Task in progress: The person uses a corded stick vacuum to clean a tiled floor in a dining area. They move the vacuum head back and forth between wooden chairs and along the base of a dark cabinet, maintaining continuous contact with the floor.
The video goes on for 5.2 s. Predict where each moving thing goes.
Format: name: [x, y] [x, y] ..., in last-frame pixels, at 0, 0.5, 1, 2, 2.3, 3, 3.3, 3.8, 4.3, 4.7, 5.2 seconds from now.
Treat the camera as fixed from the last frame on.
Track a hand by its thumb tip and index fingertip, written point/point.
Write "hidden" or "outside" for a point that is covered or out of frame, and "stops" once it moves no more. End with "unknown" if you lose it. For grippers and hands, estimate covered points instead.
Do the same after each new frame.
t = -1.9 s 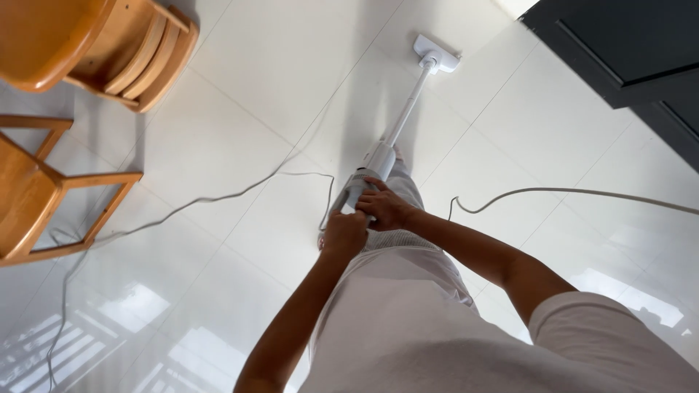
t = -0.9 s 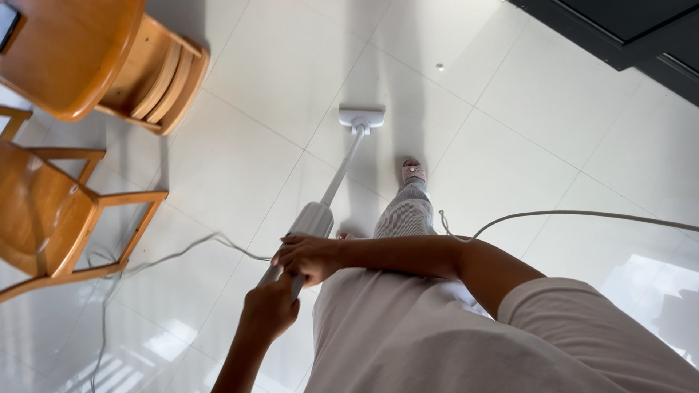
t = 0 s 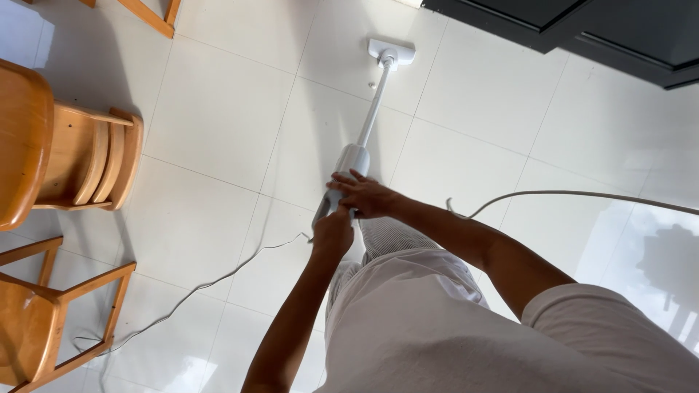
white corded stick vacuum: [357, 154] [274, 348] [267, 389] [393, 207] [351, 273] outside [230, 374] [216, 303] outside outside outside
left hand: [352, 226]/[345, 217] outside outside [377, 291]/[372, 278] [321, 364]/[320, 351] outside outside [228, 366]/[220, 364] outside outside outside
right hand: [352, 217]/[342, 205] outside outside [382, 271]/[373, 260] [339, 338]/[324, 332] outside outside [226, 357]/[216, 355] outside outside outside

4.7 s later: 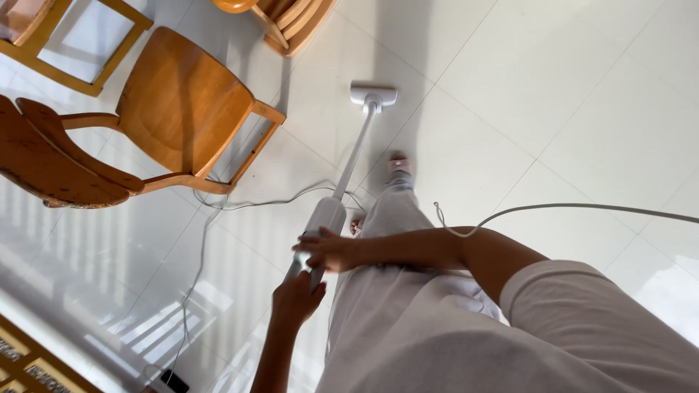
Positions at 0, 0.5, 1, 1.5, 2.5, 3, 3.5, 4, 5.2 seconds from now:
white corded stick vacuum: [332, 206] [345, 196] [327, 258] [399, 193] [363, 168] [406, 73] [314, 145] [331, 58] [258, 167]
left hand: [321, 284]/[308, 291] [335, 272]/[327, 263] [287, 346]/[281, 351] [386, 258]/[379, 246] [351, 230]/[342, 225] [399, 129]/[386, 132] [307, 214]/[295, 230] [344, 115]/[332, 125] [277, 228]/[275, 243]
right hand: [320, 272]/[313, 269] [338, 256]/[326, 251] [302, 326]/[292, 322] [388, 244]/[372, 242] [354, 228]/[338, 222] [398, 137]/[382, 130] [312, 225]/[291, 227] [343, 121]/[331, 121] [282, 223]/[265, 236]

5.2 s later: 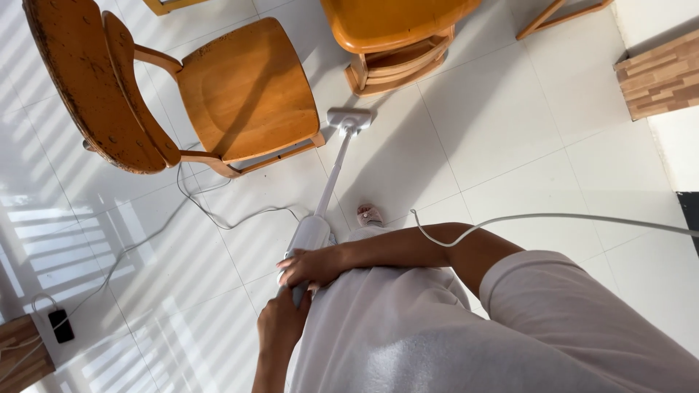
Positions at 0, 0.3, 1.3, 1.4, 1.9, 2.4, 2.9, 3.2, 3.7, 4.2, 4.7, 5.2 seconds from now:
white corded stick vacuum: [315, 224] [334, 221] [359, 219] [366, 215] [329, 280] [373, 204] [308, 234] [193, 316] [203, 280] [111, 285] [92, 253] [158, 223]
left hand: [307, 294]/[294, 302] [345, 285]/[332, 295] [357, 279]/[346, 275] [366, 273]/[353, 270] [324, 367]/[312, 378] [379, 262]/[367, 259] [299, 291]/[290, 291] outside [174, 342]/[170, 338] [41, 362]/[33, 372] [25, 319]/[24, 323] [122, 274]/[115, 268]
right hand: [310, 286]/[290, 291] [341, 277]/[330, 287] [357, 268]/[346, 261] [365, 262]/[352, 258] [330, 352]/[318, 348] [378, 254]/[369, 248] [304, 285]/[292, 279] [175, 378]/[155, 384] [192, 333]/[166, 334] [85, 349]/[70, 350] [65, 312]/[56, 312] [137, 266]/[130, 258]

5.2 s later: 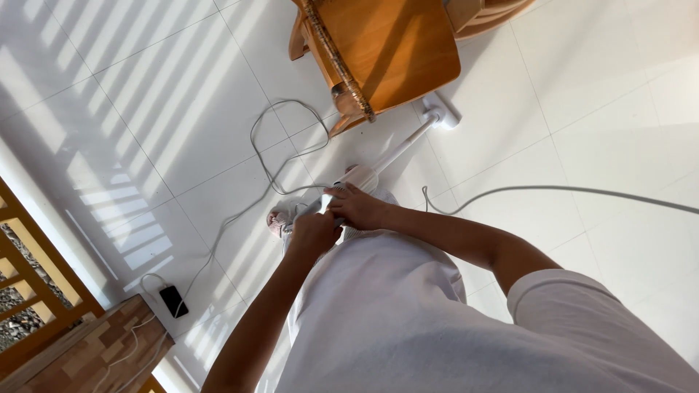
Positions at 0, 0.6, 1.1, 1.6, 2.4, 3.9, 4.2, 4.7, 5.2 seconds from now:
white corded stick vacuum: [362, 178] [208, 239] [305, 206] [334, 238] [456, 256] [294, 296] [366, 262] [434, 310] [447, 297]
left hand: [340, 231]/[326, 227] [144, 312]/[128, 309] [254, 264]/[247, 252] [265, 304]/[265, 284] [413, 307]/[411, 294] [199, 369]/[199, 352] [309, 323]/[307, 304] [383, 369]/[381, 353] [395, 335]/[392, 321]
right hand: [342, 223]/[335, 216] [162, 294]/[148, 287] [260, 258]/[254, 236] [276, 291]/[273, 272] [407, 293]/[405, 276] [220, 340]/[204, 327] [325, 298]/[312, 288] [372, 336]/[373, 317] [392, 318]/[397, 304]

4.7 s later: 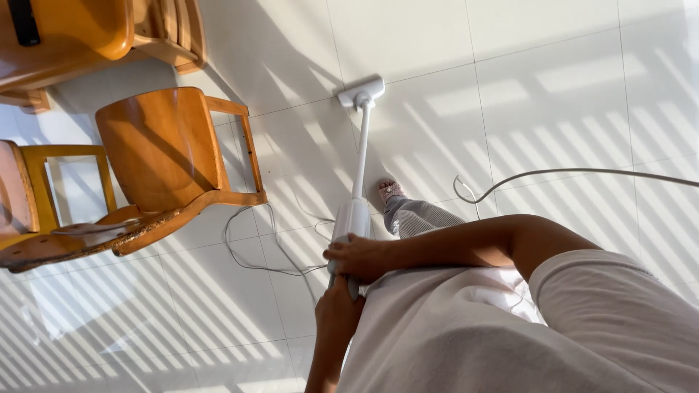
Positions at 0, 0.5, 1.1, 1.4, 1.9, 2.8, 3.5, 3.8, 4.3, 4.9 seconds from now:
white corded stick vacuum: [355, 209] [368, 178] [355, 383] [364, 378] [421, 251] [495, 121] [438, 15] [425, 7] outside outside
left hand: [360, 297]/[350, 290] [374, 252]/[362, 248] outside outside [444, 330]/[427, 320] [524, 196]/[496, 175] [457, 97]/[443, 79] [454, 78]/[432, 68] outside outside
right hand: [359, 278]/[339, 271] [373, 240]/[359, 231] outside outside [424, 307]/[408, 301] [498, 188]/[493, 176] [446, 88]/[440, 78] [444, 77]/[425, 70] outside outside

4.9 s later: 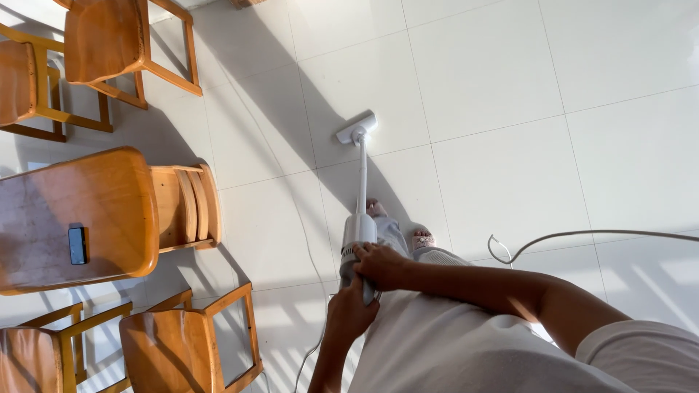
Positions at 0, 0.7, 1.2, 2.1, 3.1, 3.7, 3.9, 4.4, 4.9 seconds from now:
white corded stick vacuum: [360, 223] [331, 127] [344, 94] [386, 79] outside outside outside [458, 41] [456, 202]
left hand: [378, 300]/[364, 288] [343, 195]/[334, 187] [346, 158]/[339, 153] [393, 144]/[388, 125] [455, 44]/[449, 32] [466, 75]/[463, 64] [463, 50]/[456, 41] [468, 108]/[459, 104] [442, 308]/[433, 298]
right hand: [372, 277]/[362, 268] [346, 179]/[332, 173] [353, 147]/[344, 143] [397, 140]/[393, 135] [450, 44]/[443, 25] [471, 62]/[469, 56] [458, 56]/[449, 47] [464, 113]/[448, 105] [460, 285]/[454, 280]

